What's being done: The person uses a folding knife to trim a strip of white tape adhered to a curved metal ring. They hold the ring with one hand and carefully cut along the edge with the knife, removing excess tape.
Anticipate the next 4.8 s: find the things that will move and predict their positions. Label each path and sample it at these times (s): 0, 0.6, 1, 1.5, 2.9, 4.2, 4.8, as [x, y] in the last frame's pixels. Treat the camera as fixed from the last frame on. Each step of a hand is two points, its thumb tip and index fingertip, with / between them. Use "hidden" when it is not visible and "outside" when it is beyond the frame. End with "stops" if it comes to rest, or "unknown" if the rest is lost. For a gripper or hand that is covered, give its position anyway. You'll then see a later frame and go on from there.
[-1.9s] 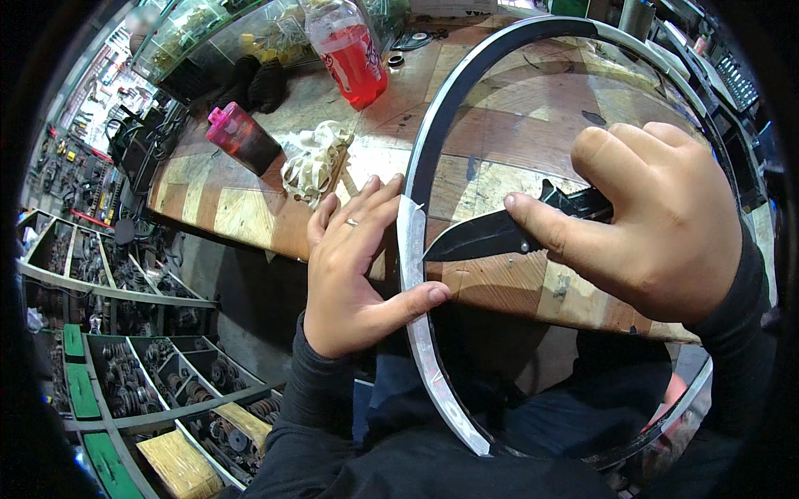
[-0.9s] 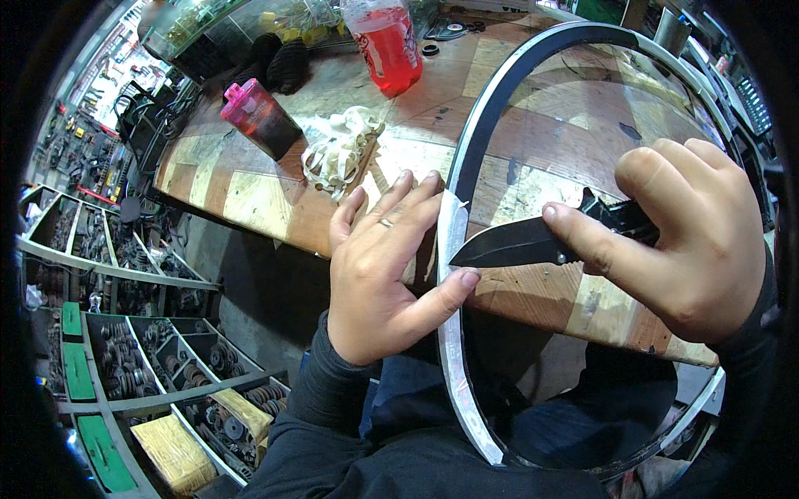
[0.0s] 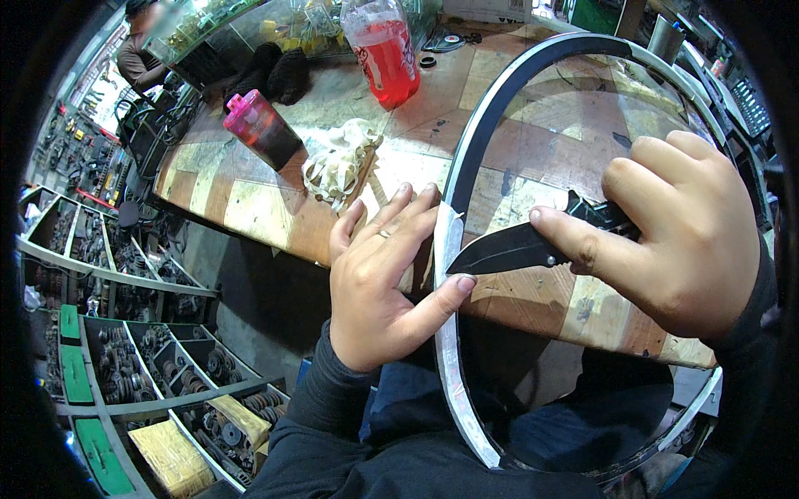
black folding knife: [556, 240] [559, 225] [555, 211] [558, 201] [641, 142] [553, 206] [544, 204]
black and silver metal wheel rim: [447, 262] [451, 257] [447, 252] [450, 249] [423, 257] stops
left hand: [465, 286]/[439, 207] [469, 271]/[443, 217] [466, 259]/[438, 219] [466, 248]/[438, 221] [416, 208]/[406, 200] [397, 216]/[401, 188] [408, 225]/[409, 193]
right hand: [593, 247]/[546, 211] [595, 234]/[548, 198] [592, 219]/[548, 189] [587, 211]/[549, 179] [653, 163]/[646, 125] [565, 226]/[553, 187] [561, 227]/[544, 184]

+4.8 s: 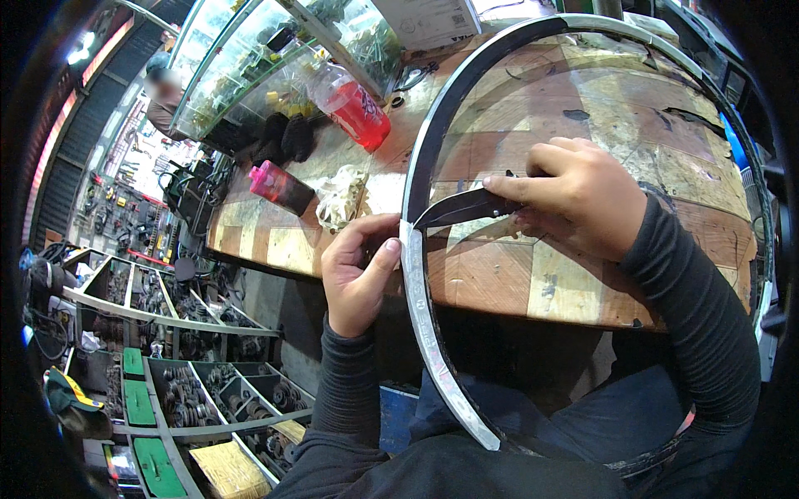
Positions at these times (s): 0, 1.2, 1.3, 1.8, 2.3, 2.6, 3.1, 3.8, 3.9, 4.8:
black folding knife: [502, 200] [498, 200] [498, 200] [496, 200] [505, 156] [546, 104] [547, 102] [548, 124] [545, 128] [604, 262]
black and silver metal wheel rim: [413, 262] [411, 264] [410, 264] [410, 265] [413, 268] [412, 270] [410, 270] [422, 276] stops
strip of excess white tape: [404, 230] [403, 229] [403, 229] [401, 230] [398, 227] [401, 232] [401, 240] [407, 275] [406, 276] [392, 261]
right hand: [529, 216]/[493, 183] [520, 220]/[492, 185] [522, 215]/[485, 185] [520, 217]/[479, 186] [536, 175]/[507, 134] [557, 127]/[545, 81] [558, 128]/[550, 84] [564, 145]/[552, 99] [563, 148]/[550, 101] [626, 329]/[601, 260]

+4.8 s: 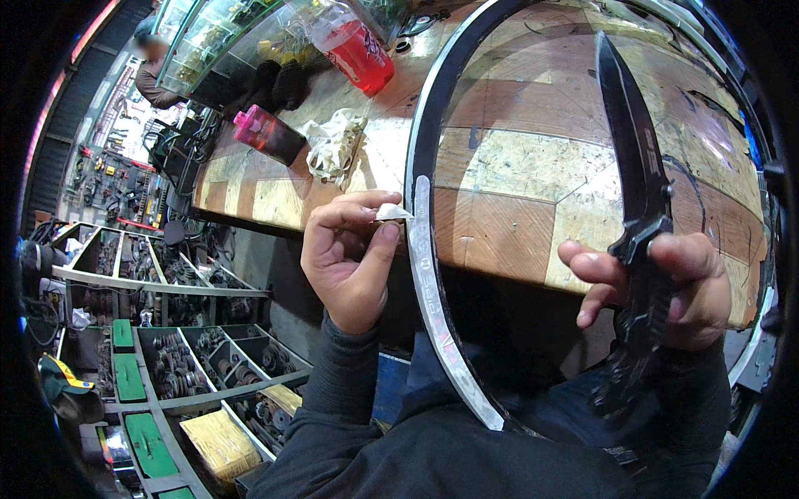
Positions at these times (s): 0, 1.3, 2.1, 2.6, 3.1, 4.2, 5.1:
black folding knife: [645, 231] [535, 281] [529, 287] [520, 308] [511, 313] [508, 338] [505, 360]
strip of excess white tape: [392, 212] [391, 218] [394, 240] stops
left hand: [393, 223]/[362, 209] [391, 224]/[376, 210] [392, 251]/[379, 243] [401, 250]/[378, 238] stops
right hand: [659, 311]/[646, 227] [550, 326]/[549, 241] [542, 349]/[543, 257] [519, 365]/[523, 280] [511, 367]/[523, 285] [497, 394]/[516, 312] [502, 404]/[511, 342]

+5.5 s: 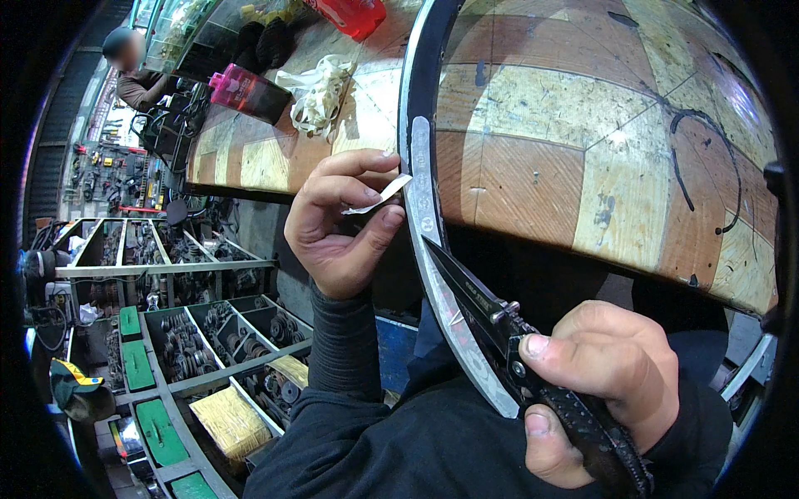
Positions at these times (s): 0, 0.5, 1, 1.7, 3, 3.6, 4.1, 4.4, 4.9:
black folding knife: [524, 358] [524, 369] [525, 381] [527, 399] [555, 394] [539, 391] [533, 394] [522, 398] [519, 395]
right hand: [521, 408]/[526, 351] [527, 412]/[526, 359] [530, 427]/[529, 383] [543, 441]/[528, 405] [557, 440]/[586, 390] [536, 437]/[559, 406] [532, 436]/[553, 410] [542, 430]/[551, 409] [548, 428]/[540, 413]

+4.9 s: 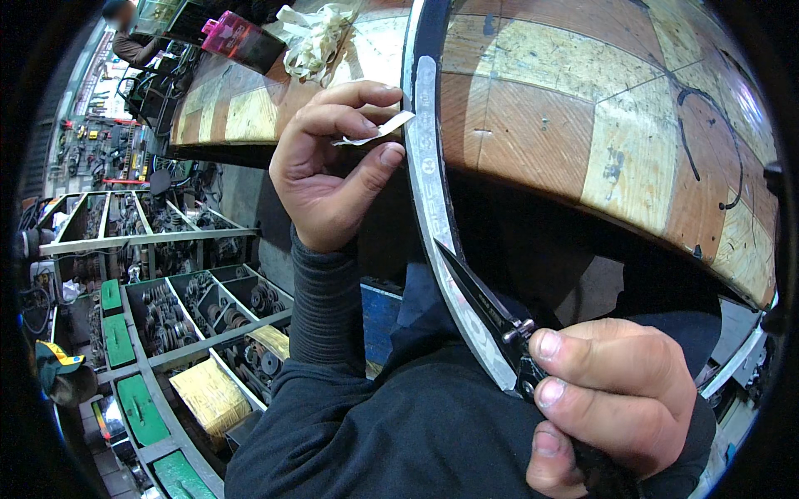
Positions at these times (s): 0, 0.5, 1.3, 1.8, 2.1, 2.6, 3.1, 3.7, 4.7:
black folding knife: [527, 356] [527, 363] [526, 377] [525, 385] [525, 390] [533, 399] [536, 406] [539, 413] [544, 422]
strip of excess white tape: [381, 131] [384, 127] [387, 124] [385, 125] [385, 126] [382, 122] [382, 122] [378, 122] [372, 114]
left hand: [397, 150]/[363, 124] [403, 147]/[368, 118] [405, 146]/[371, 115] [402, 148]/[369, 115] [399, 148]/[367, 114] [396, 144]/[364, 110] [394, 144]/[366, 107] [391, 144]/[362, 111] [367, 135]/[348, 105]
right hand: [557, 395]/[552, 376] [538, 404]/[539, 386] [537, 431]/[538, 401] [535, 456]/[537, 413] [537, 464]/[539, 421] [543, 447]/[546, 429] [555, 450]/[557, 439] [547, 487]/[557, 447] [549, 463]/[556, 460]

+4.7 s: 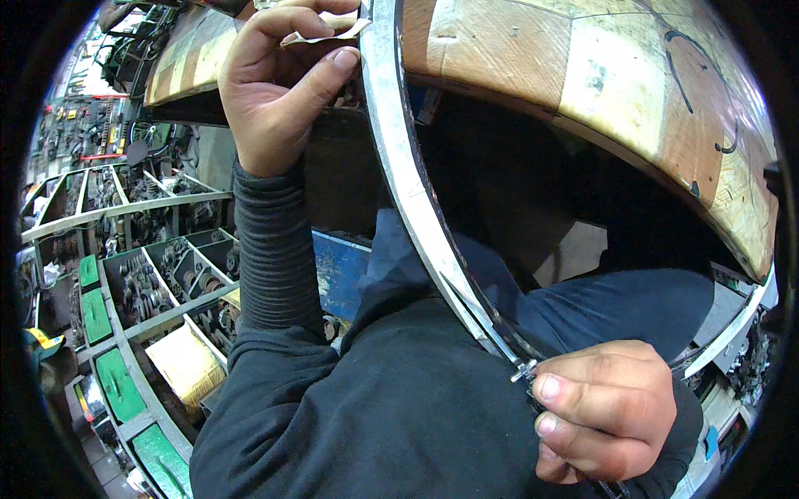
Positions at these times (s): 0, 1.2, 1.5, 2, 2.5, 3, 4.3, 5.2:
black folding knife: [526, 374] [534, 385] [534, 385] [545, 389] [570, 383] [727, 301] [723, 309] [706, 305]
strip of excess white tape: [331, 35] [327, 34] [325, 33] [321, 35] [309, 39] [324, 115] [323, 489] hidden
left hand: [326, 55]/[307, 26] [317, 54]/[302, 23] [317, 54]/[301, 25] [313, 54]/[298, 24] [320, 55]/[303, 25] [319, 154]/[311, 148] unknown
right hand: [533, 426]/[542, 422] [536, 463]/[552, 430] [538, 458]/[555, 431] [555, 462]/[563, 430] [588, 456]/[594, 416] [759, 340]/[754, 279] [748, 330]/[746, 279] [740, 328]/[729, 283]

